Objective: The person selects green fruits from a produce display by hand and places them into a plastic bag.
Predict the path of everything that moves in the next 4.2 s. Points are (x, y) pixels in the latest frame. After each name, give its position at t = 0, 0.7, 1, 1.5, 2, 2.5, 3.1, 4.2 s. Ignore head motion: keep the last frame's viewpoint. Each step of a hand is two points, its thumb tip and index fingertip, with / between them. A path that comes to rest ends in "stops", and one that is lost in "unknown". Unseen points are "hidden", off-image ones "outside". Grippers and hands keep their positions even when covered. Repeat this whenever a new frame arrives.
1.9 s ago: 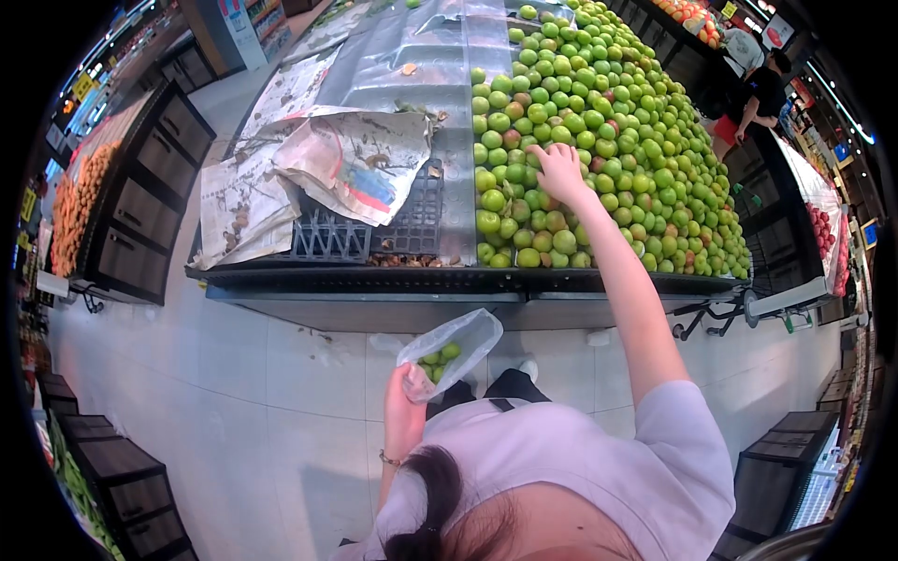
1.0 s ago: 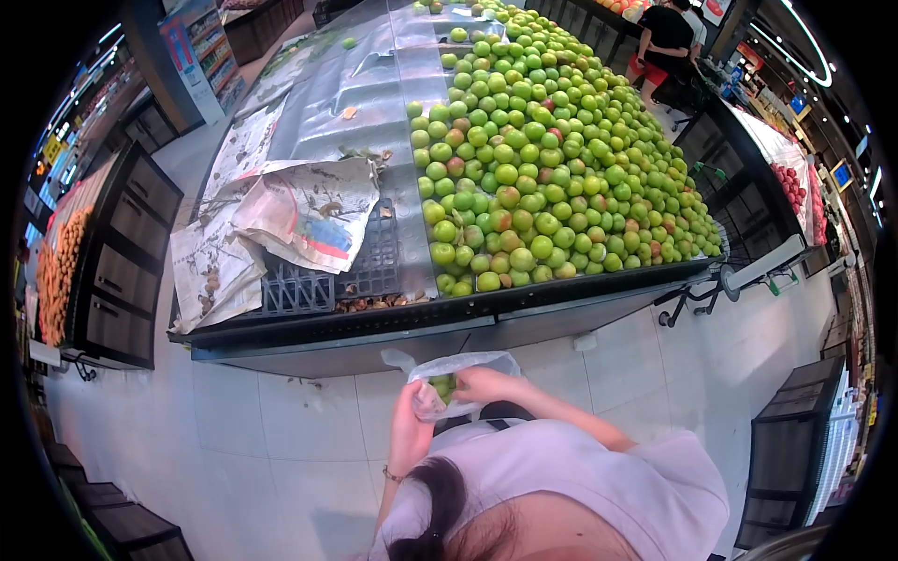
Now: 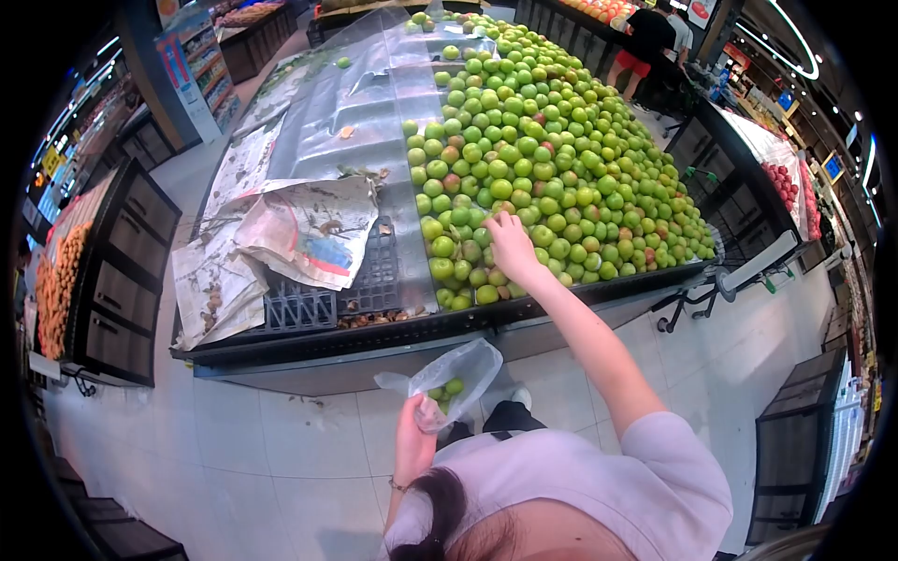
clear plastic produce bag: (452, 383) (460, 379) (480, 391) (552, 425) (620, 428) (616, 406) (595, 369) (594, 368)
green plum: (498, 224) (461, 397) hidden hidden hidden hidden hidden hidden
left hand: (418, 394)/(424, 400) (435, 396)/(447, 390) (458, 404)/(461, 415) (539, 424)/(544, 426) (622, 413)/(621, 420) (606, 350)/(600, 346) (539, 217)/(530, 192) (534, 188)/(524, 180)
right hand: (498, 243)/(488, 224) (461, 394)/(461, 391) (510, 393)/(515, 368) (568, 418)/(561, 417) (625, 432)/(626, 438) (650, 406)/(646, 423) (628, 377)/(625, 396) (627, 373)/(622, 389)

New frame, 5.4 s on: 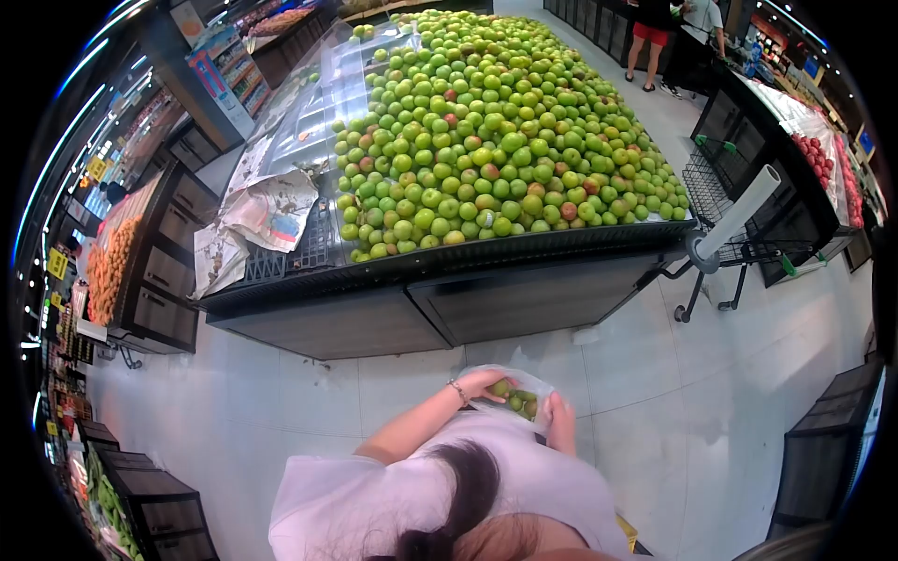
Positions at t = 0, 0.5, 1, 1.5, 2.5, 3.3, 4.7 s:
clear plastic produce bag: (515, 396) (548, 378) (550, 318) (543, 288) (582, 310) (610, 347) (646, 365)
handful of green plums: hidden hidden hidden (413, 130) (396, 138) (620, 344) (625, 361)
left hand: (511, 375)/(518, 385) (529, 331)/(537, 333) (432, 133)/(419, 115) (430, 139)/(424, 128) (380, 118)/(392, 120) (632, 340)/(619, 350) (630, 366)/(630, 363)
right hand: (553, 393)/(545, 404) (589, 383)/(579, 391) (597, 324)/(591, 342) (583, 294)/(579, 309) (620, 315)/(619, 332) (647, 346)/(637, 354) (682, 366)/(679, 386)

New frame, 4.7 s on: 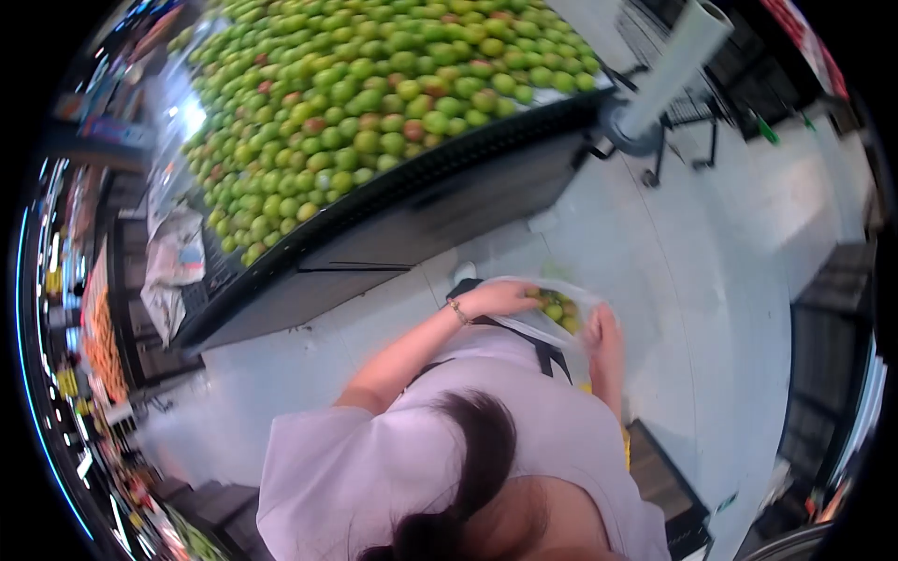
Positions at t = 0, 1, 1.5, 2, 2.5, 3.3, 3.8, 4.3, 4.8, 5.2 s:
clear plastic produce bag: (550, 309) (439, 262) (410, 239) (418, 235) (435, 237) (474, 238) (474, 229) (456, 224) (443, 217) (436, 227)
handful of green plums: hidden (236, 150) (203, 149) (210, 147) (382, 202) (500, 251) hidden hidden hidden hidden
left hand: (537, 304)/(543, 294) (253, 154)/(239, 142) (209, 140)/(197, 148) (216, 135)/(203, 135) (382, 204)/(397, 187) (502, 258)/(508, 251) (425, 185)/(440, 188) (258, 76)/(244, 69) (251, 84)/(239, 73) (249, 88)/(236, 75)
right hand: (604, 305)/(601, 332) (496, 238)/(500, 267) (458, 216)/(462, 244) (461, 213)/(467, 242) (471, 210)/(477, 240) (508, 218)/(514, 243) (523, 209)/(532, 240) (508, 201)/(514, 232) (491, 205)/(496, 236) (484, 209)/(490, 240)

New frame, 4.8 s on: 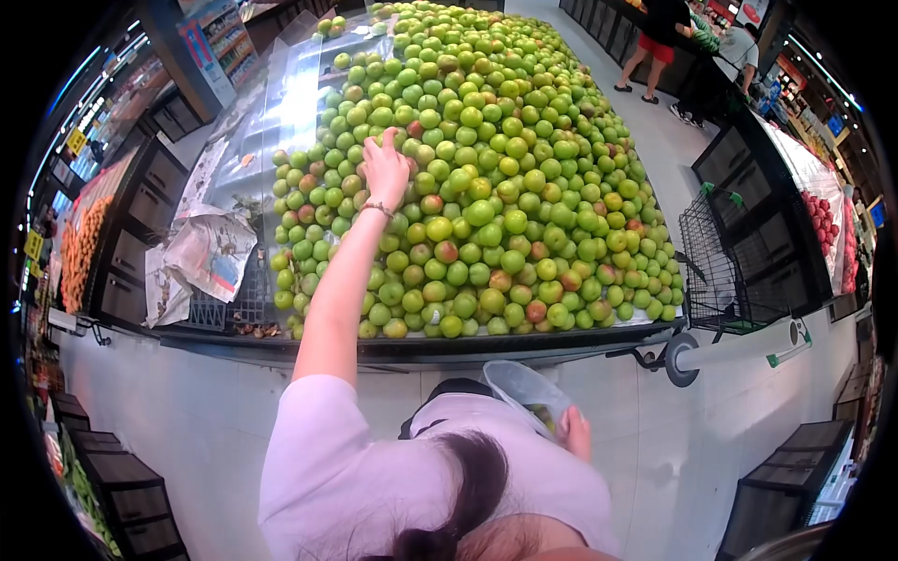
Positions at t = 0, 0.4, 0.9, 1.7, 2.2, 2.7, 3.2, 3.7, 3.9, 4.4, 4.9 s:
clear plastic produce bag: (529, 398) (520, 404) (513, 410) (518, 390) (543, 396) (577, 457) (607, 495) (679, 459) (702, 438) (711, 393) (716, 364)
handful of green plums: (389, 151) (388, 158) (357, 161) (420, 182) (547, 420) (567, 481) (587, 491) (660, 463) (678, 440) hidden hidden
left hand: (399, 154)/(395, 133) (399, 160)/(395, 136) (341, 149)/(337, 144) (408, 167)/(414, 147) (566, 412)/(578, 409) (590, 480)/(590, 473) (605, 491)/(599, 494) (663, 471)/(651, 468) (679, 451)/(663, 448) (696, 391)/(685, 391) (687, 365)/(681, 371)
right hand: (574, 406)/(568, 431) (568, 407)/(563, 433) (560, 412)/(556, 436) (571, 400)/(562, 422) (594, 421)/(582, 441) (616, 469)/(603, 474) (634, 498)/(624, 504) (698, 461)/(689, 477) (721, 436)/(715, 453) (745, 381)/(745, 397) (751, 341)/(754, 355)

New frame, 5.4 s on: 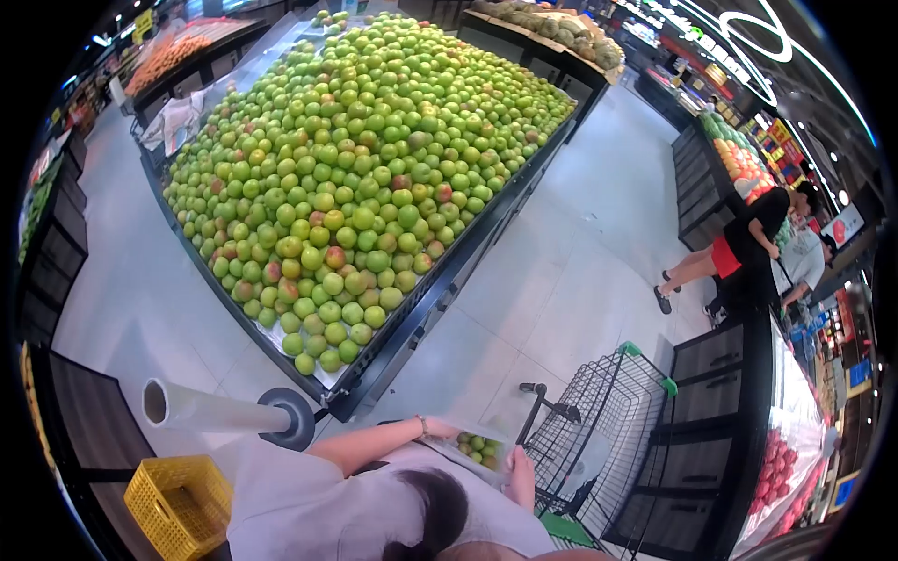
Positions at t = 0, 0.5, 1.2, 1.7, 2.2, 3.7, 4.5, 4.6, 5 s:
clear plastic produce bag: (477, 450) (531, 359) (576, 254) (572, 197) (579, 174) (582, 175) (584, 169) (583, 169) (577, 172)
left hand: (464, 430)/(456, 436) (522, 350)/(519, 358) (549, 162)/(550, 162) (487, 89)/(475, 78) (459, 82)/(451, 69) (551, 83)/(540, 82) (465, 84)/(456, 74) stops
right hand: (521, 448)/(512, 467) (570, 338)/(571, 357) (604, 245)/(609, 259) (593, 184)/(600, 196) (582, 160)/(591, 168) (583, 160)/(592, 167) (586, 156)/(592, 165) (584, 156)/(590, 164) (580, 159)/(584, 168)

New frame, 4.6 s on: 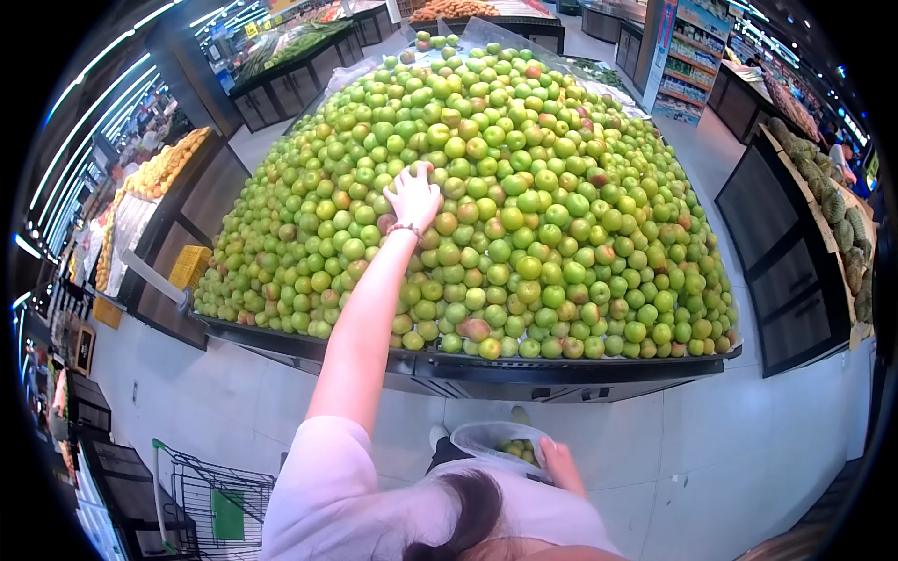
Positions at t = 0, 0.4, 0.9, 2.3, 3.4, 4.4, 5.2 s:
clear plastic produce bag: (504, 447) (503, 442) (502, 442) (511, 440) (473, 432) (363, 418) (300, 405)
handful of green plums: (418, 178) (415, 178) (417, 175) (523, 370) (496, 433) hidden hidden
left hand: (432, 187)/(426, 169) (430, 186)/(418, 163) (432, 183)/(424, 160) (542, 371)/(547, 358) (493, 440)/(492, 431) (336, 417)/(327, 434) (287, 428)/(291, 440)
right hand: (544, 437)/(538, 457) (545, 434)/(535, 450) (541, 438)/(528, 447) (554, 429)/(547, 447) (507, 411)/(496, 425) (392, 414)/(406, 428) (368, 203)/(385, 178)

